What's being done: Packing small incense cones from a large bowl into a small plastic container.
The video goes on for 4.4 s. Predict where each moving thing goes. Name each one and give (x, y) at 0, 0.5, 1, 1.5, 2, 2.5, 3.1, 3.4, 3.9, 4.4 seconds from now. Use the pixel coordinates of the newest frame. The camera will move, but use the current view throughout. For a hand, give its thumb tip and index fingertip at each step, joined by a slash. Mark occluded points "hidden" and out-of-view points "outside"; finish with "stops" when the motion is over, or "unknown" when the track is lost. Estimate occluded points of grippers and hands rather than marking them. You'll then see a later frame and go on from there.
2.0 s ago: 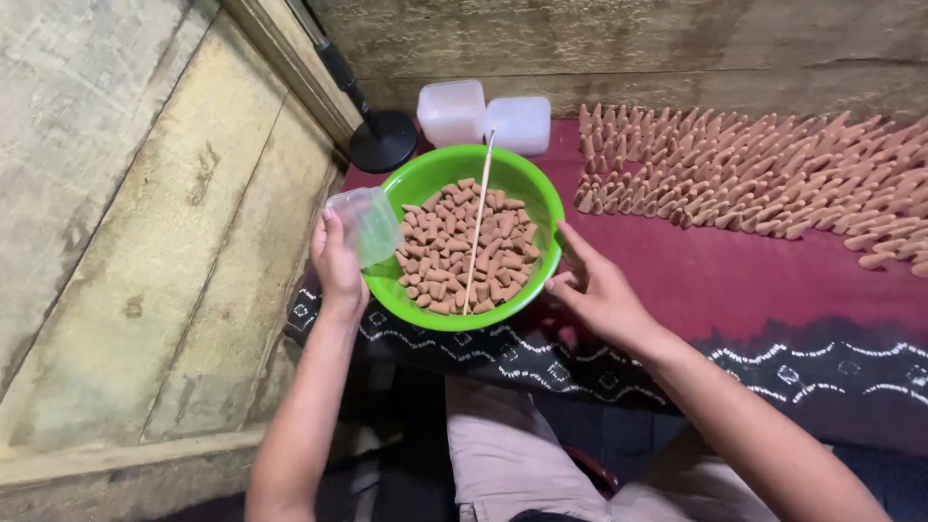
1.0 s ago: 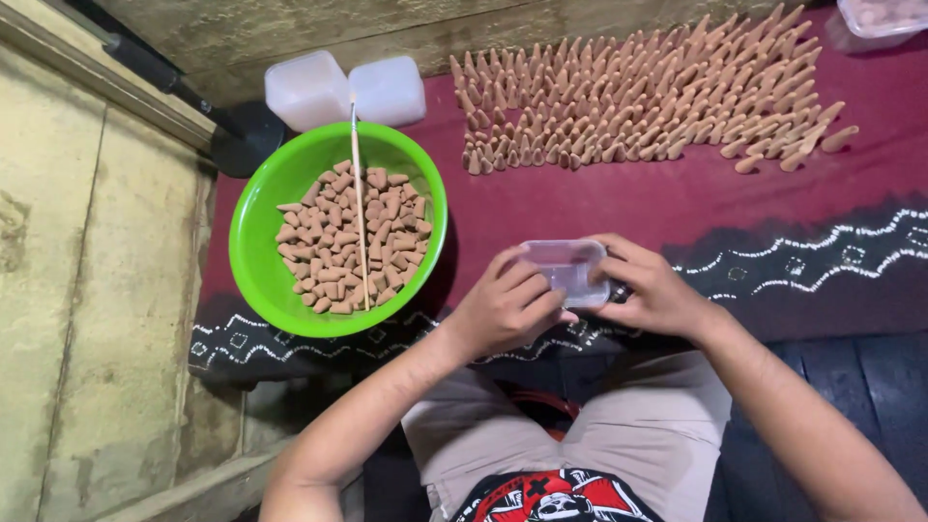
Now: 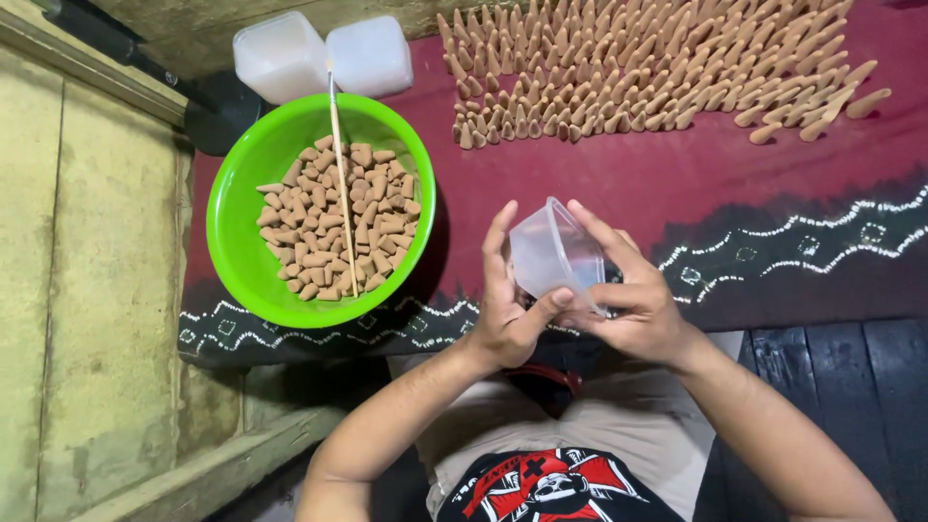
small clear plastic container: (555, 258) (533, 273) (534, 301) (514, 261) (529, 300) (418, 297) (451, 287) (575, 229) (591, 216) (591, 218)
left hand: (569, 290)/(510, 205) (498, 254)/(521, 220) (476, 295)/(539, 229) (475, 277)/(493, 213) (486, 269)/(527, 249) (340, 288)/(408, 258) (434, 334)/(385, 274) (550, 294)/(508, 217) (572, 270)/(559, 199) (572, 264)/(555, 191)
right hand: (559, 314)/(563, 309) (552, 328)/(535, 305) (568, 281)/(550, 284) (535, 278)/(511, 290) (544, 254)/(531, 271) (474, 233)/(459, 225) (443, 362)/(408, 222) (580, 269)/(571, 184) (607, 256)/(615, 172) (609, 255)/(625, 157)

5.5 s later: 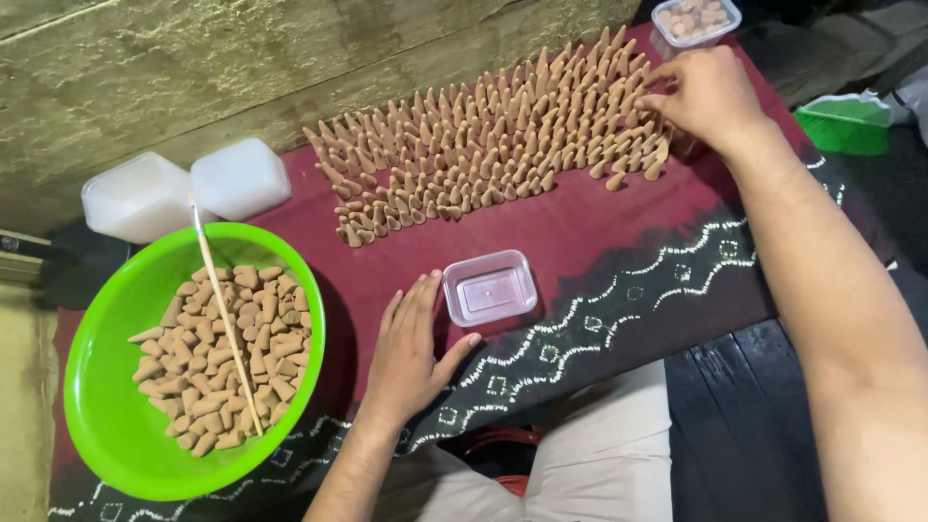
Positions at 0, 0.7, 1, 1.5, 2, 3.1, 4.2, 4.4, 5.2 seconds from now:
brown incense cone: hidden hidden (625, 79) (538, 184) (450, 290) stops
brown incense cone: hidden hidden (630, 92) hidden hidden (464, 291) stops
brown incense cone: hidden hidden hidden hidden hidden (695, 79) hidden hidden (475, 292)
brown incense cone: hidden hidden hidden hidden hidden (703, 96) hidden hidden (478, 269)
right hand: (636, 104)/(650, 79) (641, 99)/(640, 91) (640, 74)/(637, 64) (452, 303)/(434, 292) (448, 296)/(445, 287) (703, 66)/(690, 65) (505, 271)/(498, 272) (487, 271)/(491, 280) (503, 272)/(496, 271)

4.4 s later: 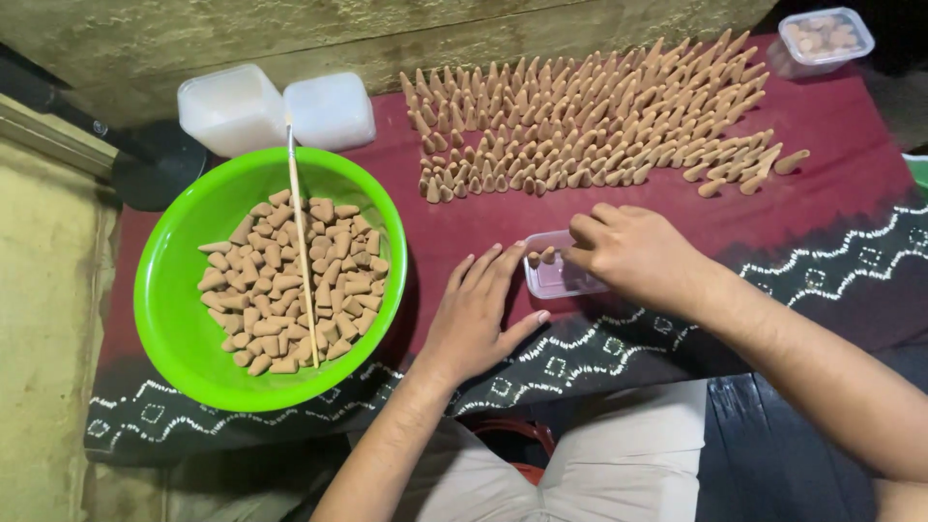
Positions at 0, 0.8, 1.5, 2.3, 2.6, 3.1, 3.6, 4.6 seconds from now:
small clear plastic container: (566, 265) (566, 265) (566, 265) (566, 282) (570, 282) (573, 293) (572, 295) (584, 291)
brown incense cone: hidden (580, 243) (593, 272) stops
left hand: (546, 319)/(524, 246) (545, 321)/(526, 247) (544, 319)/(521, 244) (526, 316)/(529, 248) (552, 325)/(541, 260) (539, 300)/(554, 235) (541, 295)/(554, 232) (482, 196)/(481, 163)
right hand: (580, 249)/(582, 259) (596, 253)/(590, 251) (618, 231)/(619, 235) (581, 317)/(584, 241) (580, 316)/(589, 244) (587, 323)/(591, 255) (588, 324)/(588, 254) (622, 309)/(601, 239)

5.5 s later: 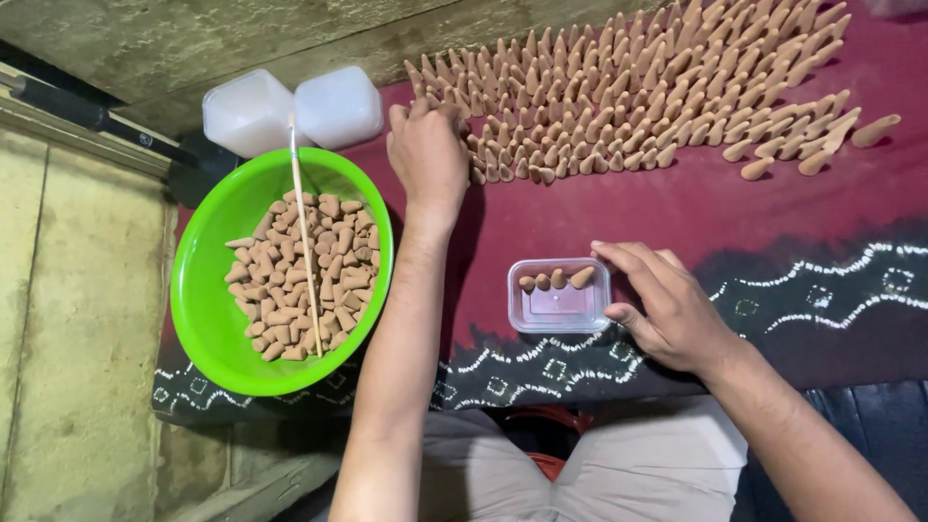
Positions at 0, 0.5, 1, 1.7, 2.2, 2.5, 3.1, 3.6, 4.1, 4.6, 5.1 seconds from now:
brown incense cone: hidden hidden hidden hidden hidden hidden hidden (511, 151) (572, 295) stops
left hand: (459, 125)/(461, 128) (452, 124)/(456, 96) (556, 289)/(573, 283) (565, 300)/(579, 287) (434, 142)/(469, 146) (469, 115)/(468, 128) (465, 127)/(469, 133) (511, 148)/(506, 139) (574, 294)/(560, 294) (574, 300)/(565, 294) (485, 130)/(485, 142)
right hand: (605, 312)/(595, 244) (608, 308)/(598, 248) (640, 272)/(635, 224) (638, 267)/(633, 228) (630, 261)/(635, 227) stops

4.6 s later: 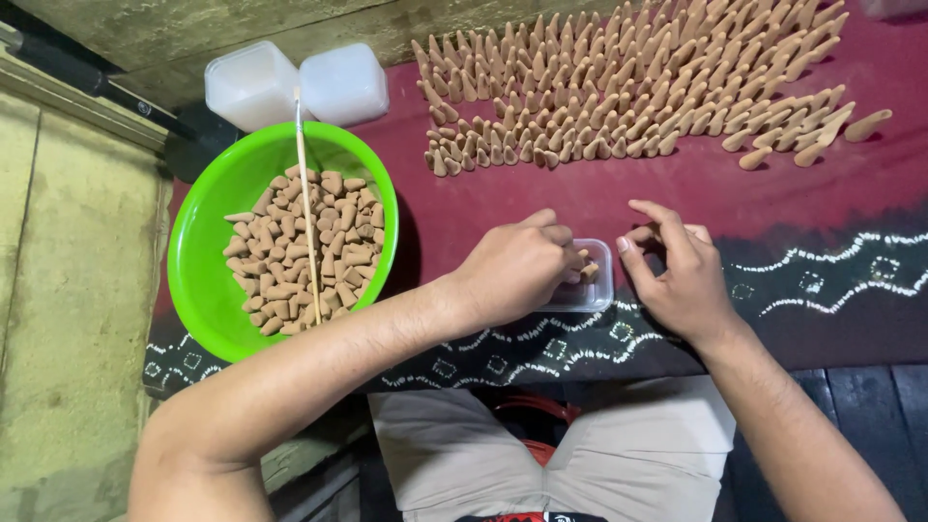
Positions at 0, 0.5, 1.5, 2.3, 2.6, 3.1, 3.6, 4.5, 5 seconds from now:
brown incense cone: hidden hidden (512, 185) (516, 272) (515, 275) (526, 276) (539, 279) (556, 279) (556, 279)
left hand: (575, 276)/(567, 270) (492, 109)/(491, 121) (535, 185)/(535, 179) (545, 268)/(544, 257) (539, 269)/(534, 260) (540, 271)/(540, 269) (540, 271)/(542, 263) (548, 230)/(549, 214) (492, 106)/(522, 110)
right hand: (622, 240)/(628, 202) (625, 242)/(633, 204) (627, 260)/(629, 221) (669, 273)/(667, 237) (666, 274)/(667, 238) (666, 271)/(666, 242) (664, 272)/(660, 241) (665, 264)/(659, 245) (667, 262)/(660, 244)

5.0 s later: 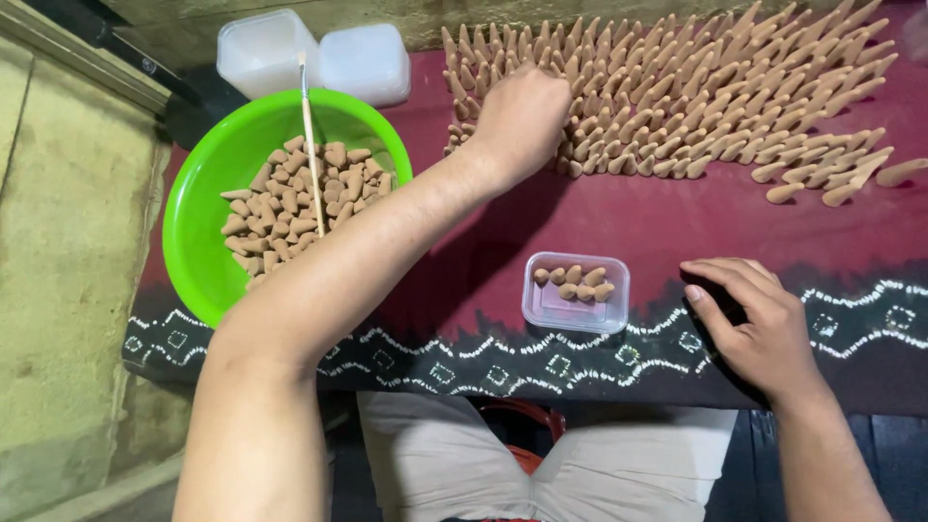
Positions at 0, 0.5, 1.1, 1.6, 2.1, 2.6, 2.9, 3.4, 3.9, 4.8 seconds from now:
brown incense cone: hidden hidden hidden hidden hidden (570, 290) (632, 301) stops
left hand: (523, 106)/(554, 114) (528, 107)/(556, 122) (586, 155)/(585, 189) (556, 295)/(545, 297) (543, 295)/(554, 283) (548, 289)/(545, 279) (545, 273)/(550, 257) (579, 274)/(587, 260) (612, 294)/(608, 263) (560, 318)/(563, 279)
right hand: (690, 290)/(685, 271) (692, 289)/(686, 269) (691, 289)/(686, 269) (690, 286)/(685, 268) (691, 288)/(686, 268) (691, 291)/(690, 268) (695, 294)/(693, 271) (708, 287)/(706, 264) (729, 285)/(723, 259) (786, 362)/(861, 313)

